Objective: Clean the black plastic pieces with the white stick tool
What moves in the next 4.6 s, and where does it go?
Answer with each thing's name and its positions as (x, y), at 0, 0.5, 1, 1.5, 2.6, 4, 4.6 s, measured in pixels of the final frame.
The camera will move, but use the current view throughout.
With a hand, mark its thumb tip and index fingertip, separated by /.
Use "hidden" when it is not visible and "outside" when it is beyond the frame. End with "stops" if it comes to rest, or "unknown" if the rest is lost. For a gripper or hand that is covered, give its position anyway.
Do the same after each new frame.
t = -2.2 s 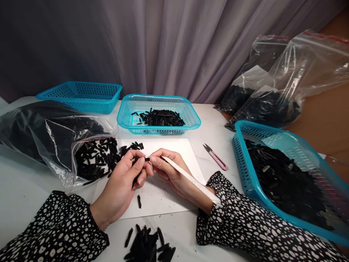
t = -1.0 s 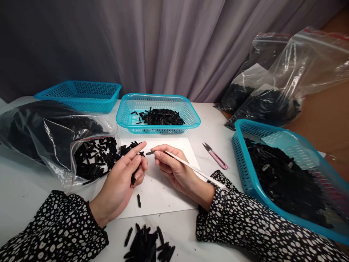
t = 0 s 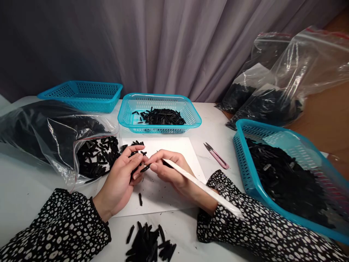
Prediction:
white stick tool: (198, 184) (196, 172) (199, 148) (208, 223) (194, 225) (205, 210) (193, 218)
left hand: (147, 153)/(145, 150) (152, 155)/(148, 167) (151, 159)/(143, 172) (157, 164)/(149, 179) (159, 164)/(148, 180) (153, 164)/(146, 179) (156, 163)/(146, 179)
right hand: (150, 162)/(147, 165) (161, 139)/(159, 145) (167, 113)/(156, 112) (164, 179)/(162, 184) (166, 177)/(160, 185) (161, 175)/(160, 178) (162, 176)/(153, 179)

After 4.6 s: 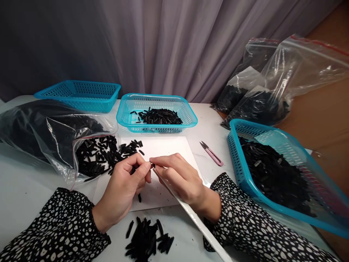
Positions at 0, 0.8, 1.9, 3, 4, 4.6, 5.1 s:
white stick tool: (189, 210) (191, 167) (193, 166) (193, 163) (193, 166) (193, 162) (185, 180)
handful of black plastic pieces: (134, 170) (131, 163) (135, 160) (138, 173) (135, 169) (136, 163) (135, 165)
left hand: (154, 160)/(145, 175) (146, 152)/(146, 151) (153, 152)/(145, 155) (151, 156)/(154, 150) (146, 150)/(149, 155) (154, 153)/(150, 156) (145, 149)/(149, 148)
right hand: (160, 172)/(151, 175) (155, 144)/(152, 148) (156, 150)/(161, 159) (157, 152)/(152, 154) (157, 149)/(156, 156) (159, 145)/(155, 152) (149, 156)/(148, 155)

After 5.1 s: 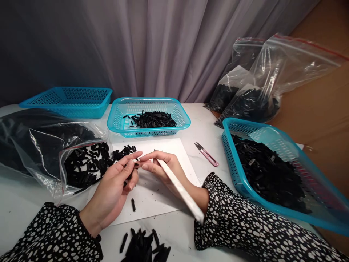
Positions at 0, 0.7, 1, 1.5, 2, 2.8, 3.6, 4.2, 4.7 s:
white stick tool: (179, 187) (183, 184) (183, 184) (189, 172) (193, 165) (185, 168) (185, 169) (179, 190) (180, 188)
handful of black plastic pieces: (128, 175) (127, 177) (129, 170) (126, 167) (127, 168) (127, 164) (129, 169) (130, 173) (132, 174)
left hand: (137, 157)/(142, 154) (136, 161)/(138, 163) (146, 163)/(142, 160) (141, 159)/(140, 157) (142, 162)/(138, 155) (142, 161)/(137, 154) (144, 162)/(142, 169) (147, 165)/(142, 179) (149, 165)/(143, 179)
right hand: (141, 164)/(140, 163) (145, 158)/(147, 163) (145, 157)/(147, 163) (149, 156)/(144, 157) (156, 150)/(155, 158) (147, 157)/(151, 164) (148, 157)/(148, 161) (142, 161)/(149, 173) (145, 157)/(151, 168)

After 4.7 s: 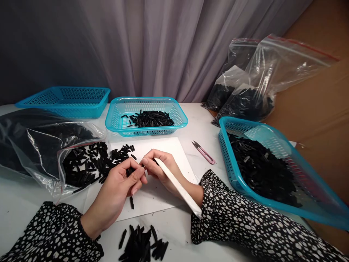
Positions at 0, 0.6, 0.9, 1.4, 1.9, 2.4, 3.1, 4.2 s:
white stick tool: (177, 184) (173, 178) (175, 180) (184, 170) (184, 167) (187, 165) (184, 168) (184, 170)
handful of black plastic pieces: (130, 172) (128, 168) (127, 166) (124, 170) (124, 167) (126, 164) (127, 169) (128, 173)
left hand: (147, 163)/(142, 177) (137, 157)/(137, 152) (141, 159)/(136, 154) (130, 156)/(135, 161) (139, 158)/(138, 158) (140, 158)/(137, 146) (135, 155)/(138, 163) (141, 165)/(139, 174)
right hand: (143, 155)/(148, 166) (143, 153)/(138, 154) (139, 160)/(141, 168) (145, 154)/(146, 161) (146, 153)/(141, 154) (151, 154)/(148, 157) (144, 157)/(152, 166) (144, 159)/(150, 168)

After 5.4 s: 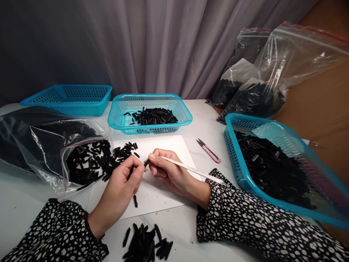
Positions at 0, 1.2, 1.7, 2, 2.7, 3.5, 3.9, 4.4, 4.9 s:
white stick tool: (190, 169) (188, 177) (191, 172) (191, 173) (187, 173) (188, 170) (188, 168) (186, 166) (186, 164)
handful of black plastic pieces: (131, 172) (132, 169) (129, 165) (128, 167) (131, 170) (131, 169) (131, 168) (131, 158) (131, 167)
left hand: (144, 162)/(141, 175) (141, 160)/(143, 165) (141, 157)/(137, 163) (141, 156)/(137, 168) (144, 164)/(140, 173) (143, 160)/(141, 160) (137, 156)/(140, 161) (141, 155)/(140, 151) (140, 157)/(141, 149)
right hand: (148, 155)/(155, 168) (148, 154)/(145, 160) (151, 152)/(143, 155) (151, 153)/(143, 155) (146, 157)/(151, 166) (150, 153)/(154, 162) (150, 152)/(156, 162) (149, 151)/(144, 154) (151, 151)/(145, 154)

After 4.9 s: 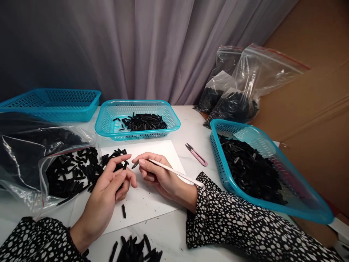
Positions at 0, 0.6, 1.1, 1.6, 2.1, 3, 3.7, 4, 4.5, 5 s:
white stick tool: (175, 172) (171, 180) (173, 170) (173, 169) (173, 169) (172, 174) (173, 172) (174, 173) (180, 222) (171, 192)
handful of black plastic pieces: (119, 177) (123, 177) (124, 172) (126, 169) (129, 167) (121, 175) (125, 175) (127, 175) (125, 165) (129, 167)
left hand: (130, 166)/(131, 157) (130, 171)/(132, 158) (129, 168)/(124, 151) (131, 169)/(129, 164) (132, 169)/(128, 163) (124, 179)/(125, 160) (131, 167)/(120, 170) (129, 167)/(122, 170) (125, 165)/(118, 163) (130, 167)/(120, 161)
right hand: (140, 160)/(135, 163) (132, 168)/(137, 174) (138, 163)/(138, 163) (140, 164)/(139, 163) (140, 163)/(138, 163) (138, 161)/(134, 166) (139, 158)/(134, 164) (140, 159)/(135, 164) (131, 228)/(131, 232) (134, 165)/(134, 172)

